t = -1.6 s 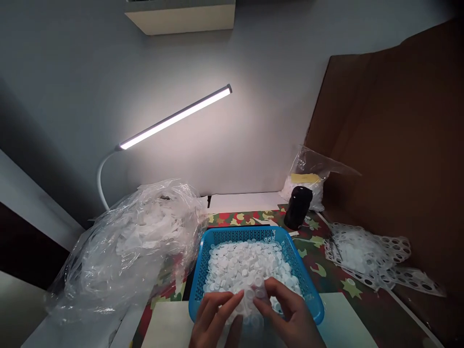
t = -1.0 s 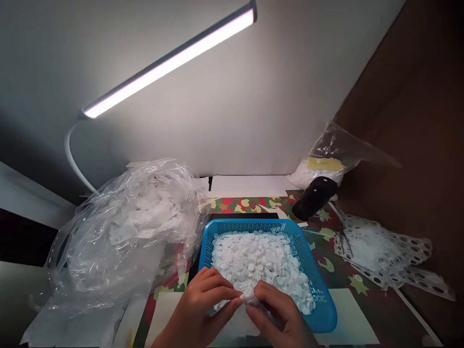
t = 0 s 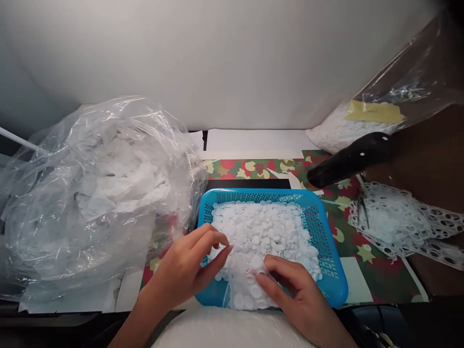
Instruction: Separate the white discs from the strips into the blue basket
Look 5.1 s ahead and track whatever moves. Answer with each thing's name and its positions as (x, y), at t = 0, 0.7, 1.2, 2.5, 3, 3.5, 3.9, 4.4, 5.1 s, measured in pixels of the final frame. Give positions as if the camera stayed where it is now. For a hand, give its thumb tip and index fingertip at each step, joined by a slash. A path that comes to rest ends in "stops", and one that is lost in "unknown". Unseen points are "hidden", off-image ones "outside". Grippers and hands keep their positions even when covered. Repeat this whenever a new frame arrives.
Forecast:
white perforated strip with discs: (246, 274) (246, 288) (250, 289) (252, 270) (250, 271) (252, 265) (259, 264) (257, 265) (252, 262)
left hand: (226, 252)/(226, 251) (238, 271)/(236, 283) (234, 268)/(234, 283) (247, 269)/(251, 269) (237, 256)/(241, 261) (237, 251)/(241, 247) (247, 265)/(256, 260) (244, 259)/(251, 260) (217, 235)/(222, 238)
right hand: (257, 273)/(266, 291) (255, 286)/(260, 302) (257, 290)/(259, 306) (251, 271)/(253, 282) (254, 272)/(252, 283) (265, 265)/(263, 270) (260, 268)/(267, 278) (258, 267)/(269, 281) (266, 269)/(270, 279)

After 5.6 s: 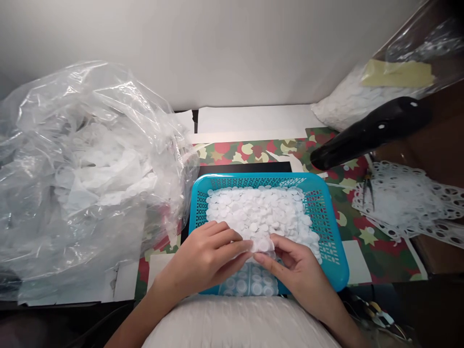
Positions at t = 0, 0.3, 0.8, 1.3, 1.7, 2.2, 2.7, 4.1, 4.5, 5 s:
white perforated strip with discs: (257, 249) (256, 252) (249, 251) (256, 252) (255, 256) (261, 259) (264, 260) (260, 258) (268, 263) (265, 263)
left hand: (246, 254)/(256, 248) (246, 256)/(252, 254) (211, 228)/(211, 235) (249, 255)/(256, 245) (246, 253)/(249, 253) (226, 231)/(216, 244) (251, 260)/(260, 254) (239, 245)/(244, 247) (226, 238)/(220, 246) (242, 258)/(254, 253)
right hand: (257, 253)/(260, 259) (255, 254)/(266, 268) (260, 260)/(276, 276) (258, 254)/(258, 268) (256, 260)/(261, 278) (278, 254)/(280, 263) (269, 256)/(266, 259) (260, 267)/(254, 259) (272, 256)/(268, 247) (266, 259)/(266, 252)

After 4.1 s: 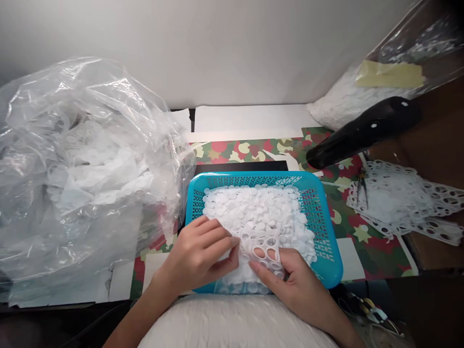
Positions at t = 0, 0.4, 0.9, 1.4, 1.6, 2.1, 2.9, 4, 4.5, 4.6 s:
white perforated strip with discs: (255, 256) (263, 261) (260, 261) (258, 265) (256, 265) (257, 269) (264, 268) (261, 252) (263, 257) (263, 257)
left hand: (235, 243)/(239, 245) (221, 236)/(216, 244) (238, 256)/(249, 251) (240, 266)/(244, 265) (233, 259)/(235, 263) (232, 257)/(235, 264) (212, 236)/(213, 246) (240, 249)/(242, 248) (239, 254)/(250, 251) (240, 256)/(251, 251)
right hand: (255, 265)/(250, 258) (267, 254)/(263, 245) (262, 256)/(261, 250) (262, 268)/(264, 272) (260, 271)/(261, 273) (260, 271)/(255, 259) (258, 269)/(262, 256) (251, 260)/(256, 242) (256, 259)/(264, 248) (256, 258)/(265, 248)

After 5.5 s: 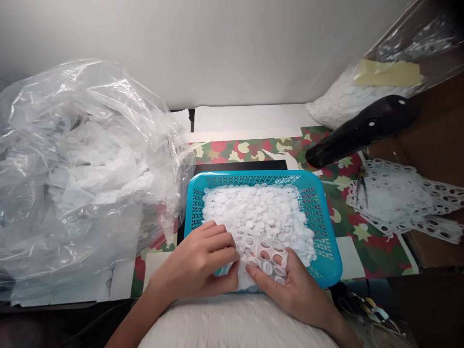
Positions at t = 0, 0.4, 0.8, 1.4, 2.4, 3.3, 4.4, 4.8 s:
white perforated strip with discs: (258, 261) (264, 259) (264, 257) (262, 262) (261, 270) (258, 259) (252, 253) (251, 249)
left hand: (236, 260)/(236, 266) (208, 234)/(202, 244) (242, 259)/(251, 256) (241, 261)/(247, 265) (239, 258)/(244, 267) (238, 260)/(248, 258) (219, 239)/(212, 249) (234, 254)/(246, 245)
right hand: (251, 267)/(257, 256) (259, 265)/(264, 252) (256, 261)/(258, 267) (255, 266)/(253, 274) (254, 277)/(259, 266) (252, 260)/(261, 249) (253, 259)/(259, 246) (250, 255)/(241, 244)

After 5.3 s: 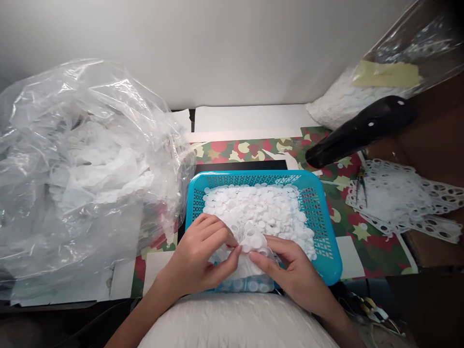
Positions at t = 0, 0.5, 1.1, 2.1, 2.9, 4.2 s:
white perforated strip with discs: (249, 247) (250, 254) (244, 254) (249, 253) (236, 248) (251, 250)
left hand: (237, 247)/(236, 254) (242, 255)/(249, 253) (224, 232)/(227, 238) (242, 255)/(249, 250) (205, 218)/(204, 230) (240, 252)/(246, 252)
right hand: (251, 253)/(252, 268) (250, 256)/(256, 272) (248, 257)/(270, 274) (245, 258)/(254, 276) (247, 263)/(253, 283) (245, 254)/(257, 268)

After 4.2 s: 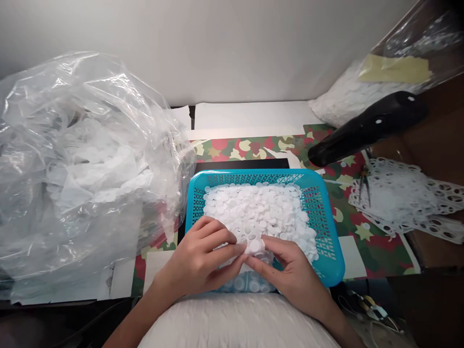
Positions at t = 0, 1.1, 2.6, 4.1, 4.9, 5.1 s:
left hand: (241, 253)/(248, 253) (247, 257)/(249, 252) (246, 262)/(250, 256) (243, 267)/(249, 257) (222, 230)/(212, 240) (238, 249)/(237, 246)
right hand: (246, 255)/(258, 269) (246, 258)/(257, 276) (244, 267)/(234, 245) (251, 262)/(250, 232) (259, 249)/(258, 233) (259, 251)/(261, 234)

